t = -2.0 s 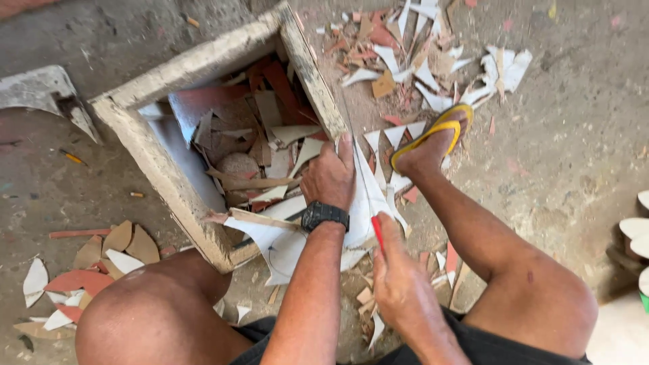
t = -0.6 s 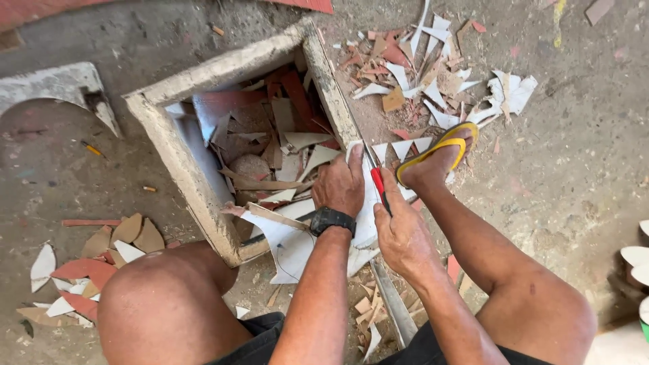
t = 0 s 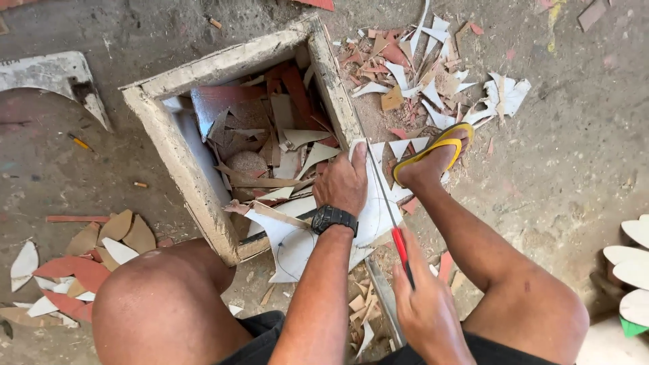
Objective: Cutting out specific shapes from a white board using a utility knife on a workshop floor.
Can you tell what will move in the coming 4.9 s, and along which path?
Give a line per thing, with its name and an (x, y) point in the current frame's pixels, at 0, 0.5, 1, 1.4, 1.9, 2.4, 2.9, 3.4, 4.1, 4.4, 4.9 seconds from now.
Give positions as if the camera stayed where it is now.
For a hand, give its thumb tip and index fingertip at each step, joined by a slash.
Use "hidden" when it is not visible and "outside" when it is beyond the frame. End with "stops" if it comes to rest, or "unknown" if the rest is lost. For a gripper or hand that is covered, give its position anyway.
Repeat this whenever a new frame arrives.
red-handled saw knife: (394, 227) (389, 219) (382, 181) (385, 185) (382, 185) (388, 227) (400, 222) (408, 244) (400, 211) (410, 247) (396, 214)
small tapered white board piece: (375, 201) (375, 201) (374, 197) (380, 192) (380, 184) (385, 194) (385, 198) (385, 200) (385, 191) (388, 204) (388, 198)
left hand: (363, 147)/(355, 169) (361, 146)/(351, 171) (364, 145)/(340, 153) (360, 142)/(334, 138) (360, 141)/(336, 138) (359, 141)/(332, 136) (358, 141)/(332, 136) (358, 140)/(332, 135) (362, 138)/(339, 139) stops
right hand: (398, 267)/(406, 225) (390, 256)/(395, 214) (388, 216)/(386, 179) (394, 226)/(392, 191) (388, 219)/(389, 181) (401, 269)/(398, 230) (411, 254)/(402, 219) (417, 277)/(411, 237) (410, 251)/(404, 212) (416, 282)/(417, 240) (406, 254)/(401, 214)

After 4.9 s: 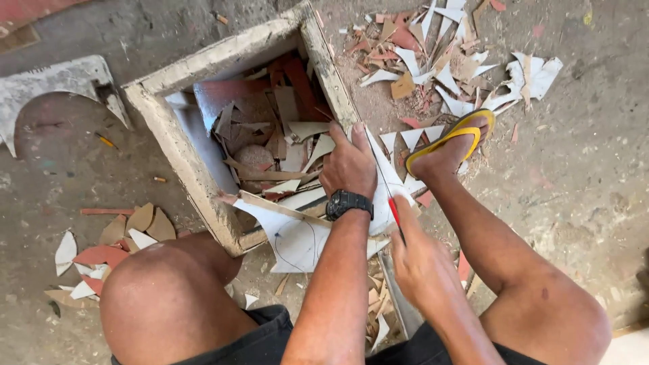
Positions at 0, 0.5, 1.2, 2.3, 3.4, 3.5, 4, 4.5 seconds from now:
red-handled saw knife: (390, 198) (388, 181) (395, 204) (383, 168) (389, 187) (403, 220) (389, 183) (386, 179)
small tapered white board piece: (384, 182) (380, 174) (385, 182) (380, 168) (382, 171) (388, 181) (382, 174) (378, 172)
right hand: (399, 239)/(397, 199) (395, 218)/(395, 180) (401, 240)/(401, 197) (389, 203)/(388, 166) (397, 225)/(398, 189) (411, 263)/(412, 218) (396, 219)/(394, 183) (396, 219)/(395, 182)

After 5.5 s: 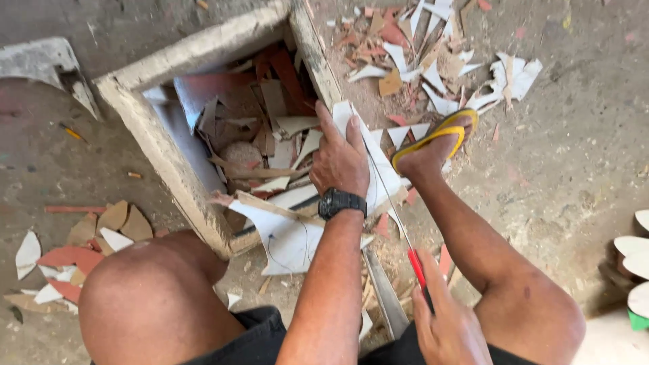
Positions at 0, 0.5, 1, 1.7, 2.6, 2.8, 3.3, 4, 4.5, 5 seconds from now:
red-handled saw knife: (411, 249) (385, 194) (378, 182) (388, 217) (388, 193) (375, 172) (386, 186) (391, 217) (379, 229) (380, 188)
right hand: (415, 291)/(421, 244) (392, 234)/(390, 191) (386, 214)/(387, 174) (393, 256)/(395, 213) (391, 227)/(392, 188) (384, 210)/(385, 174) (391, 222)/(394, 182) (398, 254)/(400, 209) (387, 273)/(391, 223) (389, 227)/(390, 186)

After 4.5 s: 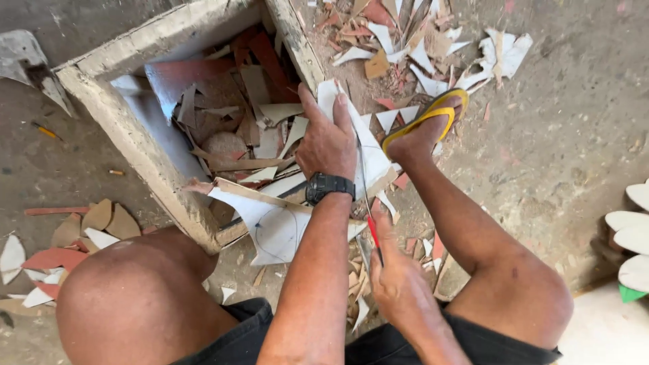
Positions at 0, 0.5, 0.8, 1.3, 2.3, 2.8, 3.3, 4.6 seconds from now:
red-handled saw knife: (369, 215) (368, 173) (391, 224) (374, 183) (376, 183) (377, 181) (392, 214) (406, 248)
left hand: (340, 102)/(299, 90) (339, 103)/(301, 93) (342, 104)/(301, 92) (344, 104)/(303, 93) (341, 105)/(300, 92) (352, 107)/(309, 83) (354, 105)/(315, 80) (357, 109)/(317, 84)
right hand: (378, 259)/(381, 208) (379, 212)/(378, 171) (393, 263)/(398, 216) (378, 220)/(382, 180) (386, 229)/(387, 188) (386, 217)/(384, 175) (397, 267)/(402, 220) (412, 290)/(418, 241)

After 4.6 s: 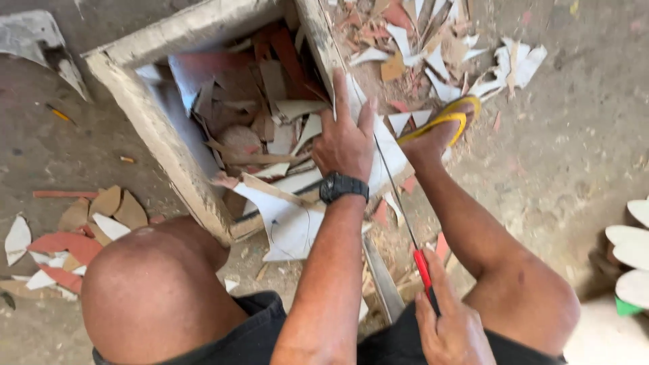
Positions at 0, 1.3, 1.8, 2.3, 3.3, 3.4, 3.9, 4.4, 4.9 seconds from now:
red-handled saw knife: (417, 249) (426, 262) (412, 253) (405, 232) (387, 170) (391, 187) (386, 173) (407, 223) (400, 216)
right hand: (421, 291)/(428, 243) (419, 293)/(423, 247) (410, 294)/(409, 250) (403, 276)/(415, 231) (396, 224)/(398, 185) (394, 225)/(398, 186) (389, 215)/(394, 179) (414, 268)/(415, 225) (401, 265)/(405, 215)

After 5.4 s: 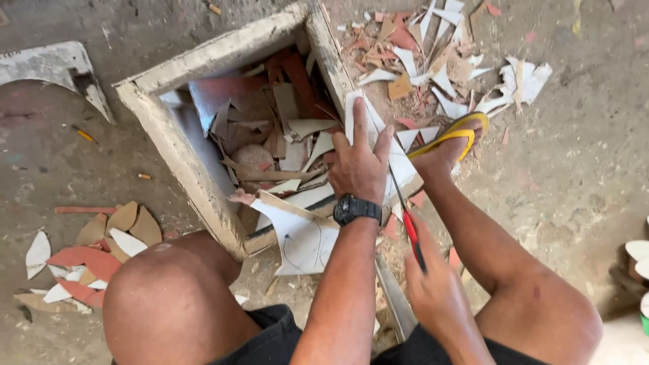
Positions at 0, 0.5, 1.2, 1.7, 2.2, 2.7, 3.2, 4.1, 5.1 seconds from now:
red-handled saw knife: (406, 212) (398, 193) (404, 222) (395, 189) (398, 207) (398, 212) (393, 205) (393, 198) (395, 203)
small tapered white board piece: (389, 150) (388, 144) (386, 148) (377, 149) (370, 160) stops
left hand: (388, 123)/(355, 95) (390, 123)/(357, 95) (385, 123)/(352, 94) (367, 142)/(340, 105) (301, 220)/(285, 190) (324, 236)/(322, 204) (259, 291)/(239, 290) unknown
right hand: (405, 245)/(412, 206) (397, 231)/(409, 193) (407, 266)/(414, 223) (395, 228)/(402, 191) (394, 252)/(403, 208) (395, 255)/(402, 209) (389, 250)/(395, 208) (396, 250)/(388, 197) (401, 254)/(391, 202)

